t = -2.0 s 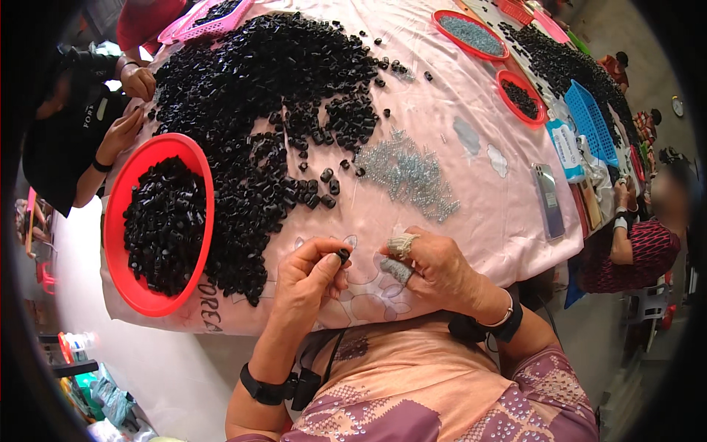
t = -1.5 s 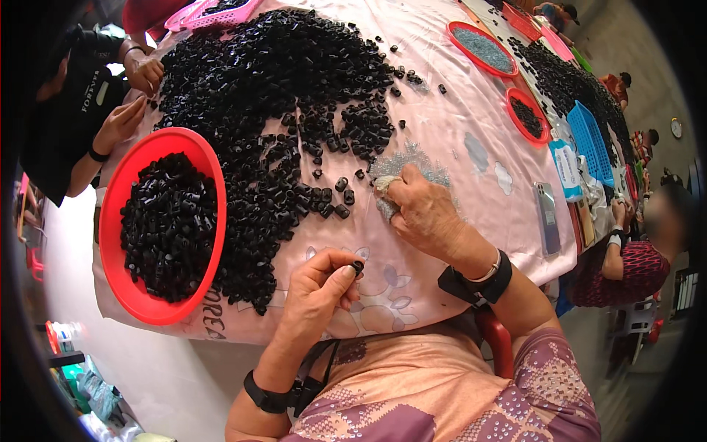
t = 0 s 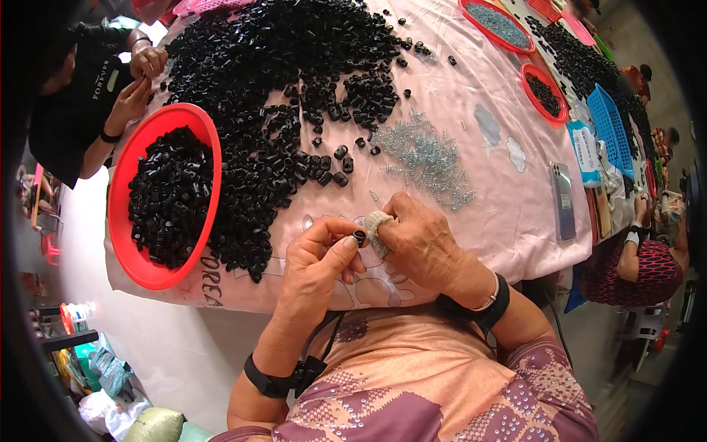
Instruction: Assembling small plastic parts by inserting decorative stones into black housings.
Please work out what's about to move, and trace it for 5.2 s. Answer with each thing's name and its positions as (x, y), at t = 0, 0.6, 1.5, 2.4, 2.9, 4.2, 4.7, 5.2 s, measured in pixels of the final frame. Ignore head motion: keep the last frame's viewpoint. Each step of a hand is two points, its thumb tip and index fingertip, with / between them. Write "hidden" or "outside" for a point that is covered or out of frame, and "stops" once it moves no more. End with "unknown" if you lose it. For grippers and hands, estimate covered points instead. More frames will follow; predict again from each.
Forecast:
small black plastic insert: (359, 236) (357, 243) (358, 240) (352, 236) (360, 245) stops
black plastic housing: hidden hidden hidden hidden hidden (329, 188) (341, 199) hidden
left hand: (354, 240)/(361, 235) (351, 244)/(359, 238) (352, 241)/(359, 239) (347, 238)/(357, 236) (357, 249)/(361, 245) (365, 255)/(367, 250) (364, 254)/(367, 253) (359, 250)/(363, 247)
right hand: (388, 239)/(384, 230) (370, 241)/(365, 227) (372, 243)/(369, 231) (376, 256)/(359, 231) (367, 209)/(353, 191) (362, 194)/(332, 176) (379, 209)/(355, 189) (367, 210)/(368, 204)

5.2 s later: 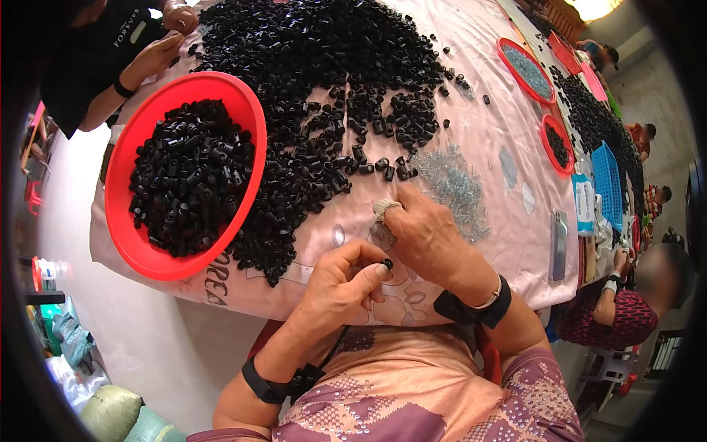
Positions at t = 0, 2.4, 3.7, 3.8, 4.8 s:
black plastic housing: hidden (391, 258) (389, 258) (388, 259) (397, 276)
left hand: (386, 267)/(388, 265) (378, 263)/(384, 258) (379, 262)/(384, 261) (380, 262)/(385, 261) (391, 280)/(390, 279)
right hand: (393, 228)/(396, 222) (403, 270)/(397, 247) (397, 270)/(390, 250) (395, 269)/(390, 250) (396, 294)/(409, 275)

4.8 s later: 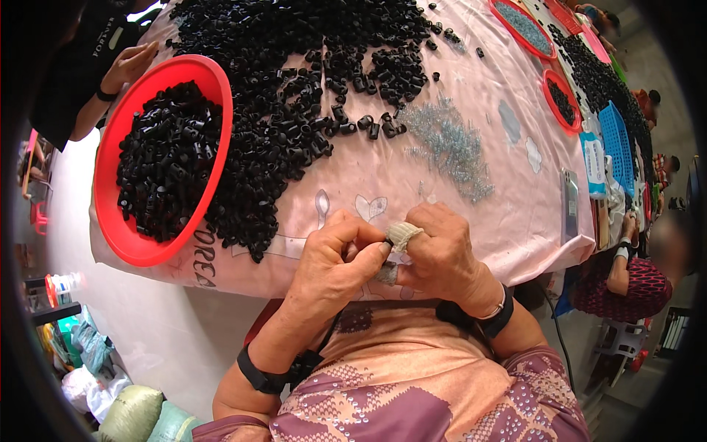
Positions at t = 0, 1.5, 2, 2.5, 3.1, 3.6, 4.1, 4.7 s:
black plastic housing: (390, 244) (388, 255) (392, 254) (371, 252) (345, 249) (343, 254) (337, 236) (337, 235)
small black plastic insert: hidden hidden hidden hidden (374, 133) (378, 185) (374, 231) (379, 180)
left hand: (383, 248)/(382, 247) (383, 252)/(381, 254) (377, 237)/(384, 260) (394, 260)/(386, 230) (343, 220)/(364, 233) (347, 218)/(361, 224) (374, 234)/(371, 231) (369, 231)/(366, 233)
right hand: (392, 263)/(404, 242) (385, 266)/(404, 251) (384, 270)/(401, 252) (379, 277)/(397, 257) (390, 158)/(392, 145) (381, 203)/(388, 172) (393, 240)/(397, 199) (394, 246)/(390, 221)

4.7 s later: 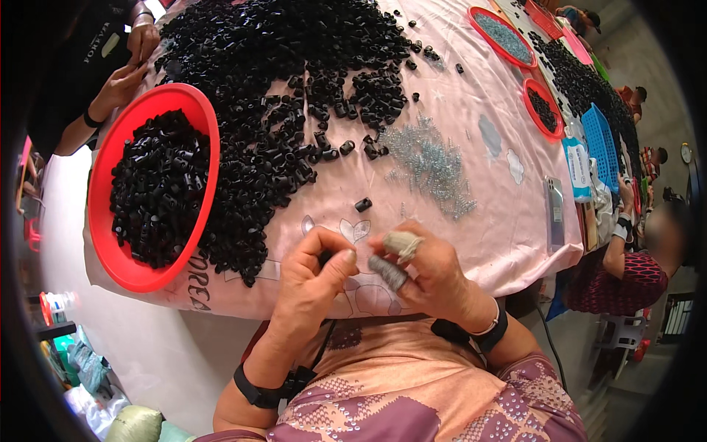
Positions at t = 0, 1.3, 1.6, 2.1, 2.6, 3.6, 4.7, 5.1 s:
small black plastic insert: (362, 204) hidden (341, 257) (363, 263) (359, 252) (356, 249) (376, 275) (366, 264)
black plastic housing: hidden hidden hidden hidden hidden hidden (319, 195) (339, 206)
left hand: (355, 254)/(353, 255) (375, 287)/(373, 282) (330, 247)/(349, 252) (346, 252)/(360, 253) (347, 250)/(357, 246) (357, 253)/(362, 249) (376, 275)/(379, 272) (364, 263)/(366, 265)
right hand: (380, 266)/(375, 243) (392, 289)/(395, 265) (417, 229)/(420, 210) (402, 258)/(404, 249) (383, 259)/(376, 240) (385, 265)/(365, 248) (358, 201)/(332, 181) (331, 199)/(328, 190)

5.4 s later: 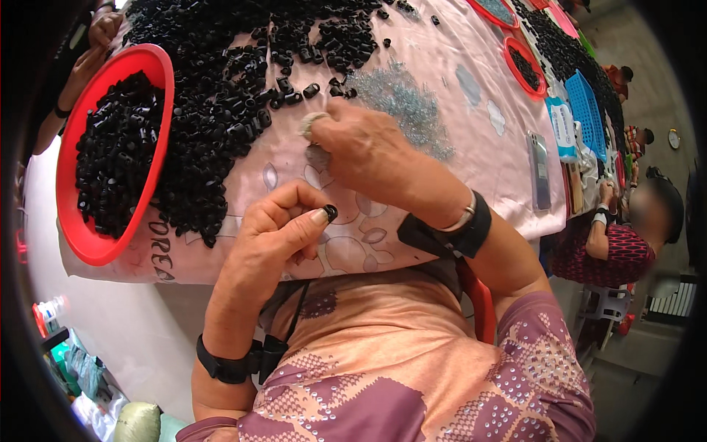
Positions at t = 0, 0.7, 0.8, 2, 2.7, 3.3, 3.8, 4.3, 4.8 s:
small black plastic insert: (329, 212) (342, 209) (344, 212) (354, 211) (357, 213) (355, 214) (355, 216) (363, 213) (356, 219)
black plastic housing: (320, 157) (373, 180) (366, 191) (358, 204) (359, 207) (357, 211) (357, 214) (365, 210) (356, 223)
left hand: (326, 211)/(326, 213) (337, 213)/(339, 209) (342, 216)/(343, 210) (351, 218)/(354, 214) (352, 219)/(356, 212) (348, 217)/(354, 210) (349, 219)/(350, 217) (353, 221)/(355, 224) (349, 227)/(349, 233)
right hand: (324, 150)/(319, 137) (384, 183)/(378, 169) (380, 195)/(371, 178) (368, 214)/(365, 199) (367, 218)/(365, 201) (367, 222)/(365, 203) (354, 238)/(367, 203) (363, 225)/(385, 211) (355, 231)/(379, 221)

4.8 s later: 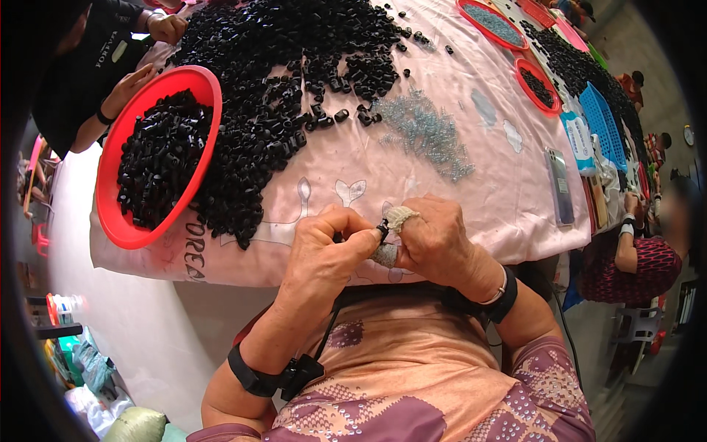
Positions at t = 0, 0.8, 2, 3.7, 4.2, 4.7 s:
black plastic housing: (382, 233) (381, 230) (387, 241) (338, 241) (335, 243) (328, 245)
left hand: (375, 235)/(376, 242) (372, 229)/(374, 241) (383, 230)/(384, 246) (335, 199)/(348, 215) (341, 204)/(350, 214) (335, 205)/(346, 211)
right hand: (382, 243)/(403, 232) (379, 244)/(398, 231) (380, 255)/(403, 232) (366, 168)/(368, 167) (361, 179)/(349, 168) (414, 196)/(392, 174)

